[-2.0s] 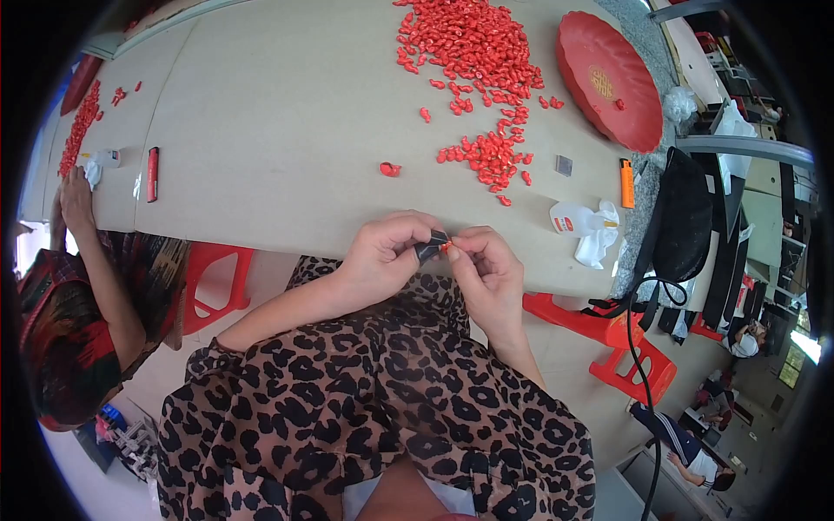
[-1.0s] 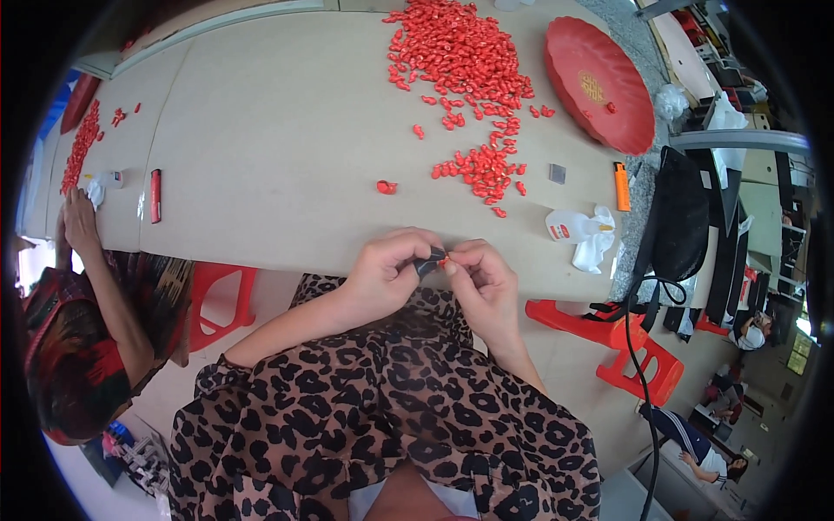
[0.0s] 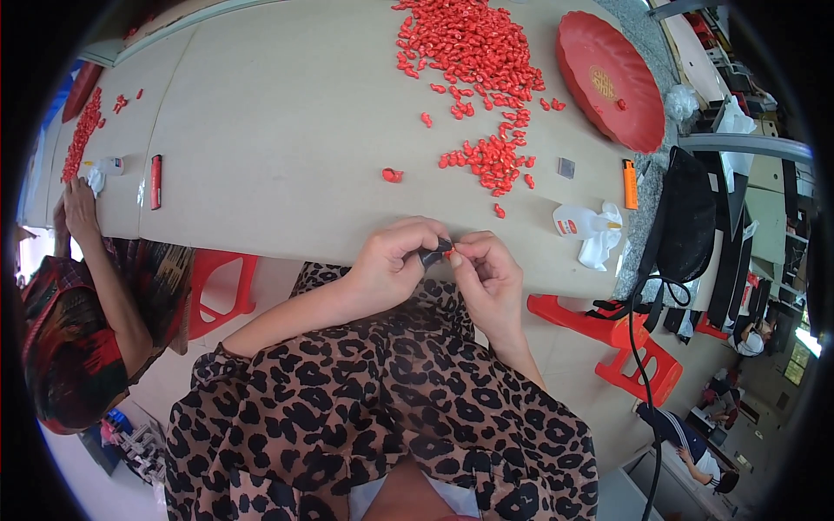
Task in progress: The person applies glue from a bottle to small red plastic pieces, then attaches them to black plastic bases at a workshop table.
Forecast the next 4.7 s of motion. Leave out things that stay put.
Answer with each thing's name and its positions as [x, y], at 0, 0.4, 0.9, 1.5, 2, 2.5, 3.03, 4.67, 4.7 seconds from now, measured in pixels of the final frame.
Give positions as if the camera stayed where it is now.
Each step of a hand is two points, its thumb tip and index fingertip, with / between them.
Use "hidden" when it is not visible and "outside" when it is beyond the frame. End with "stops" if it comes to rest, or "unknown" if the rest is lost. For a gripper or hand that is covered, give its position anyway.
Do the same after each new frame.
left hand: [420, 256]/[436, 251] [425, 253]/[437, 250] [426, 250]/[437, 249] [426, 247]/[437, 249] [438, 250]/[447, 244] stops

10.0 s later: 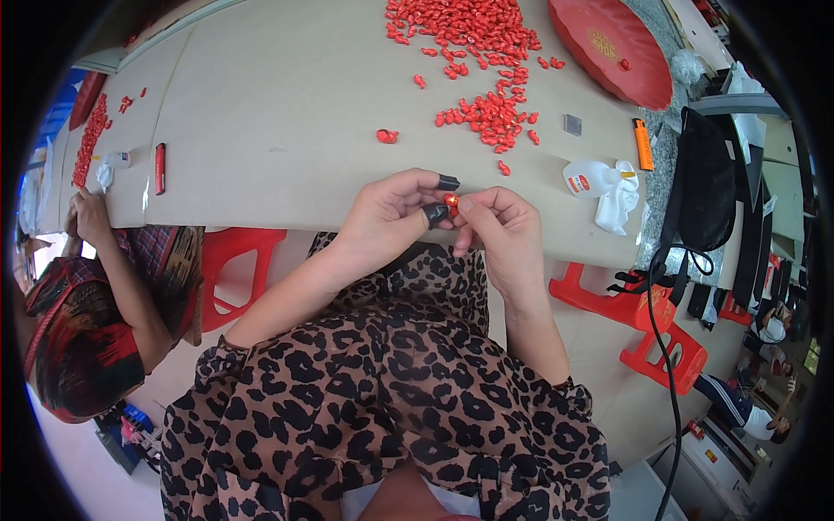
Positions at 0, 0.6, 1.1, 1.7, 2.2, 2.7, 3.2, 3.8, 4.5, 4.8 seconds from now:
left hand: [435, 207]/[450, 189] [438, 213]/[456, 200] [439, 220]/[450, 210] stops
right hand: [470, 202]/[464, 204] [467, 204]/[462, 208] [463, 210]/[458, 213] [465, 214]/[462, 206] [467, 215]/[467, 203] [467, 216]/[466, 206] [463, 220]/[464, 207] [463, 220]/[466, 206] [468, 209]/[465, 209] [466, 213]/[464, 211]

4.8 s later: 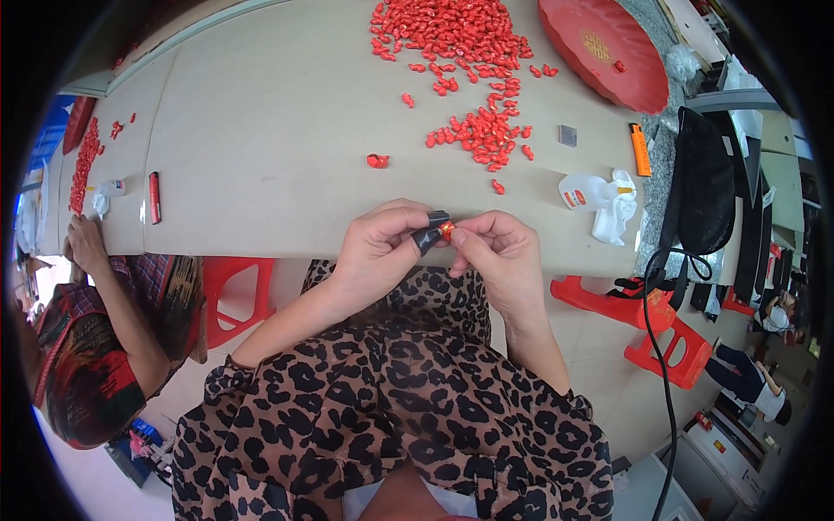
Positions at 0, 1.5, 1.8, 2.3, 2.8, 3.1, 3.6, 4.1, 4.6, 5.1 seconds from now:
small red plastic ornament: [446, 231] [448, 220] [447, 217] [454, 200] [557, 77] [599, 31] stops
small red plastic ornament: [378, 160] [378, 160] [378, 160] [378, 160] [378, 160] [384, 163] [421, 191] stops
white glue bottle with yellow nozzle: [586, 193] [586, 193] [586, 193] [586, 193] [586, 193] [586, 193] [586, 193] [583, 191] [549, 205] [525, 195]
left hand: [428, 236]/[441, 227] [434, 219]/[443, 209] [432, 215]/[442, 210] [428, 212]/[436, 202] [365, 181]/[368, 160] [368, 175]/[388, 144] [412, 192]/[425, 170] [419, 203]/[432, 167] [417, 208]/[432, 182] [419, 206]/[429, 184]
right hand: [461, 233]/[459, 231] [467, 227]/[458, 223] [466, 221]/[459, 226] [476, 199]/[470, 207] [599, 50]/[592, 47] [546, 80]/[535, 79] [570, 244]/[584, 246] [577, 197]/[602, 185] [575, 211]/[561, 177] [565, 196]/[540, 172]

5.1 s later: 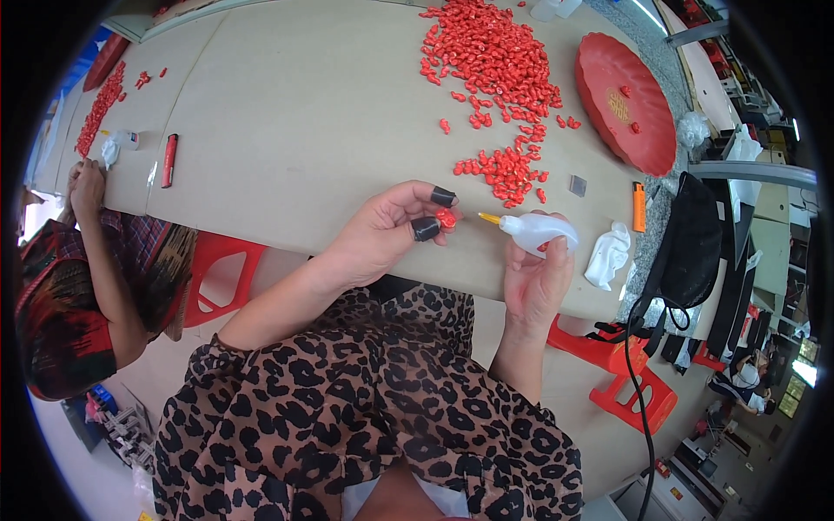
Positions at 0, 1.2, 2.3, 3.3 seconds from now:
white glue bottle with yellow nozzle: [538, 234] [524, 247] stops
right hand: [571, 241]/[551, 216] [535, 253]/[544, 230] stops

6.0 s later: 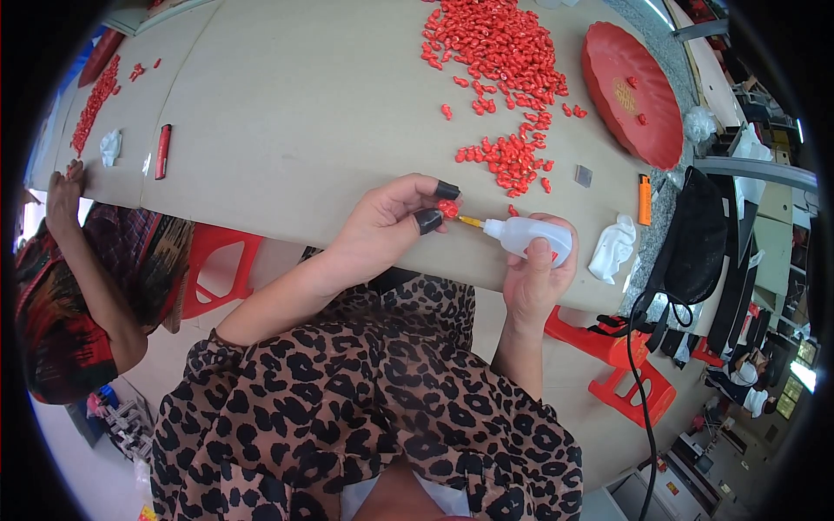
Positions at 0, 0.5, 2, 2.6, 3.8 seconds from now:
small red plastic ornament: [448, 208] [449, 210] [451, 227] [455, 235] [460, 240]
white glue bottle with yellow nozzle: [532, 238] [533, 237] [580, 222] stops
tiny red plastic piece: [512, 210] [512, 210] [512, 210] [515, 218] [484, 229]
left hand: [440, 219]/[453, 202] [444, 219]/[454, 200] [443, 243]/[455, 211] [451, 252]/[461, 222] [450, 248]/[458, 230]
right hand: [541, 239]/[548, 222] [542, 238]/[550, 222] [544, 242]/[558, 235] [514, 224]/[519, 221] [501, 229]/[491, 226]

